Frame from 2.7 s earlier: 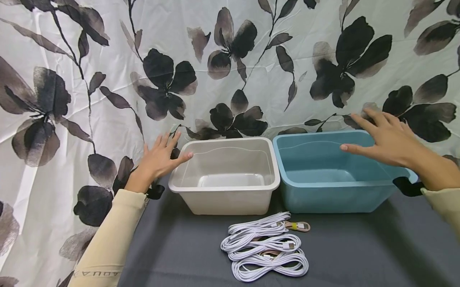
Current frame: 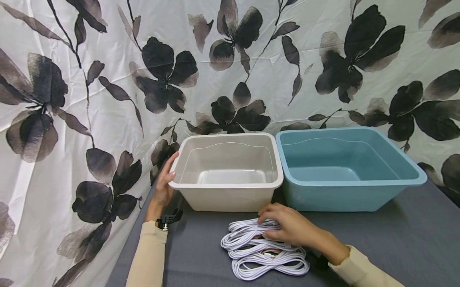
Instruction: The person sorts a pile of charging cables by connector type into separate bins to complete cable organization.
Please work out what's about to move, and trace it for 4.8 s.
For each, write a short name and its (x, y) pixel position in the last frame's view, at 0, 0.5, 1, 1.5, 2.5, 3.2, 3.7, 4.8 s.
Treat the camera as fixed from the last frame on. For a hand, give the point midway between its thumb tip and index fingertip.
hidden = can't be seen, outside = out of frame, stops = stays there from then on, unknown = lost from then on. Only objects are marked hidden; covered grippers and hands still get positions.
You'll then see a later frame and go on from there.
coiled white cable: (259, 226) (258, 226) (258, 226) (259, 225) (261, 224) (267, 220) (276, 206) (302, 154)
right hand: (266, 230) (264, 232) (263, 231) (266, 229) (271, 222) (282, 218) (292, 205) (320, 154)

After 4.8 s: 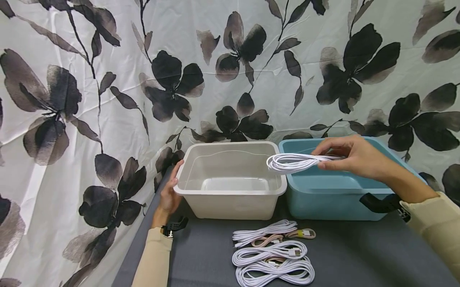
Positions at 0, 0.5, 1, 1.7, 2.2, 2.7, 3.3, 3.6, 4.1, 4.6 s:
coiled white cable: (305, 161) (309, 147) (312, 145) (314, 149) (319, 150) (317, 149) (316, 150) (316, 180) stops
right hand: (323, 161) (324, 146) (324, 143) (325, 148) (329, 149) (325, 148) (324, 148) (326, 143) (321, 140) (310, 173)

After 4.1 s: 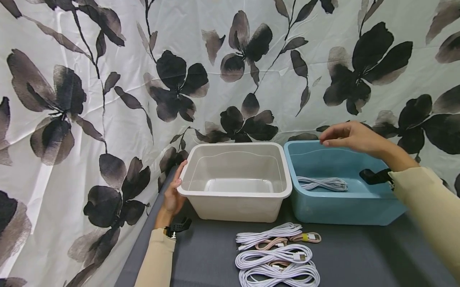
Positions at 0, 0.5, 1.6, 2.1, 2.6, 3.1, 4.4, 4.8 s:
coiled white cable: (274, 256) (274, 256) (274, 256) (275, 250) (275, 250) (273, 254) (278, 237) (279, 232)
right hand: (328, 142) (316, 176) (277, 247) (279, 250) (278, 252) (277, 255) (289, 238) (292, 232)

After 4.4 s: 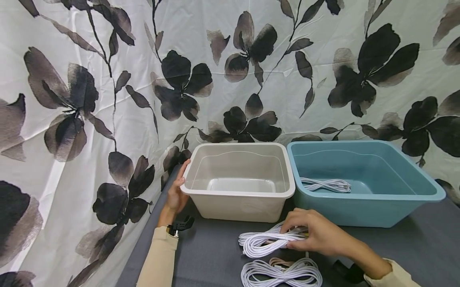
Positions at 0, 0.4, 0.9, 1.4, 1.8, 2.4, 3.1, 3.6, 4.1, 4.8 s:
coiled white cable: (278, 239) (279, 234) (283, 225) (298, 212) (311, 192) (326, 161) (333, 147) (335, 147) (335, 147) (334, 152)
right hand: (289, 241) (292, 235) (298, 225) (313, 212) (327, 194) (340, 162) (346, 148) (344, 147) (342, 148) (341, 152)

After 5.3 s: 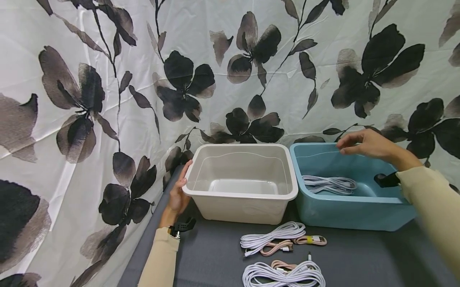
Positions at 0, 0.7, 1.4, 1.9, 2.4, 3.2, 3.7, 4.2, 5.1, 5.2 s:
pink cable with yellow tie: (311, 240) (311, 240) (311, 240) (311, 240) (311, 240) (312, 237) (312, 241) (313, 247) (320, 237) (319, 235)
right hand: (344, 149) (340, 157) (333, 196) (329, 228) (319, 239) (315, 238) (314, 242) (316, 249) (325, 239) (325, 237)

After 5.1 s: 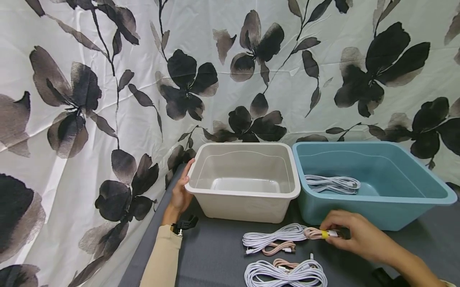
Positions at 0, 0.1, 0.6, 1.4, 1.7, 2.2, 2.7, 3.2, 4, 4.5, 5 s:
pink cable with yellow tie: (323, 234) (323, 233) (318, 224) (305, 173) (292, 162) (276, 152) (268, 148) (262, 146) (254, 147) (254, 184) (254, 184)
right hand: (329, 236) (328, 234) (323, 226) (312, 175) (298, 163) (283, 154) (274, 149) (269, 147) (262, 148) (263, 145) (269, 157)

